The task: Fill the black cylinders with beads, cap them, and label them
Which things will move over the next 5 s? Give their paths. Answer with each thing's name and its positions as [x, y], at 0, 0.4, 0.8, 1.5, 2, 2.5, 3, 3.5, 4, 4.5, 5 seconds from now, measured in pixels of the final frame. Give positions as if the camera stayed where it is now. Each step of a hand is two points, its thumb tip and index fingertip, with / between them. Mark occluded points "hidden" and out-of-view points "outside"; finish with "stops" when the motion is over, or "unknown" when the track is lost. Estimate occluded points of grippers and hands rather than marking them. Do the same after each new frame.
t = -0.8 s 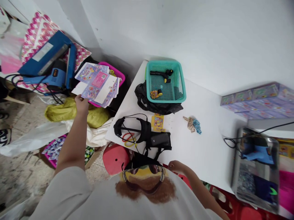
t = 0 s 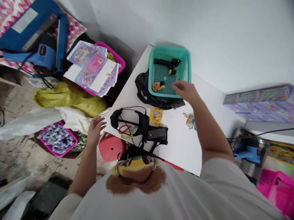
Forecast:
stack of small yellow labels: [156, 87] [156, 87] [156, 88] [155, 87] [155, 88] [155, 89] [155, 89] [156, 89] [161, 84] [204, 96] outside
left hand: [103, 123]/[100, 119] [99, 128]/[97, 125] [103, 129]/[100, 126] [103, 130]/[101, 128] [103, 132]/[102, 130] [107, 132]/[104, 130] [108, 131]/[105, 130] [107, 132]/[105, 130] [105, 135]/[103, 132] [109, 143]/[106, 136] [157, 208]/[155, 188]
right hand: [172, 87]/[171, 85] [157, 94]/[156, 84] [158, 94]/[156, 86] [157, 92]/[156, 84] [155, 87]/[155, 85] [155, 89]/[155, 86] [155, 89]/[154, 84] [154, 89]/[154, 87] [158, 84]/[160, 82] [199, 93]/[197, 90] outside/[206, 219]

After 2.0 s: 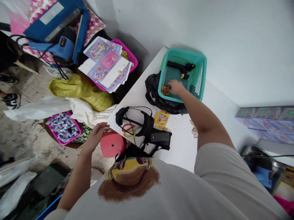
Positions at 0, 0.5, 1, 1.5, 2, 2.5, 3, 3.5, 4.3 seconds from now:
stack of small yellow labels: [165, 90] [165, 91] [165, 91] [165, 91] [172, 86] [218, 105] outside outside outside
left hand: [108, 127]/[106, 124] [111, 128]/[108, 125] [112, 127]/[110, 125] [111, 127]/[109, 125] [109, 131]/[107, 127] [112, 139]/[110, 132] [152, 214]/[152, 193] outside outside
right hand: [164, 90]/[164, 88] [165, 91]/[164, 88] [164, 91]/[164, 86] [163, 92]/[164, 89] [169, 86]/[171, 85] [213, 101]/[211, 98] outside outside outside

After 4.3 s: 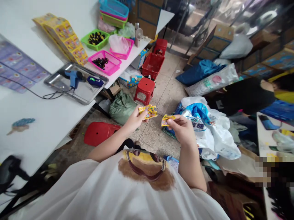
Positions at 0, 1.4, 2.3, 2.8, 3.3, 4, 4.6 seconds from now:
stack of small yellow labels: [148, 111] [172, 36] [137, 54] [123, 61] [124, 63] [123, 63] [123, 61]
left hand: [149, 111]/[144, 111] [175, 43]/[168, 49] [133, 57]/[132, 61] [125, 64]/[124, 67] [127, 66]/[125, 68] [128, 69]/[125, 69] unknown
right hand: [166, 120]/[168, 119] [172, 44]/[172, 48] [159, 39]/[159, 48] [150, 57]/[151, 60] [151, 54]/[153, 59] [140, 57]/[142, 58] [130, 49]/[130, 54]

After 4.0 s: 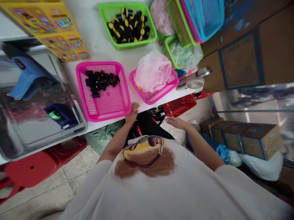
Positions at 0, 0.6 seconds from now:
right hand: [164, 120]/[165, 122] [162, 94]/[158, 93]

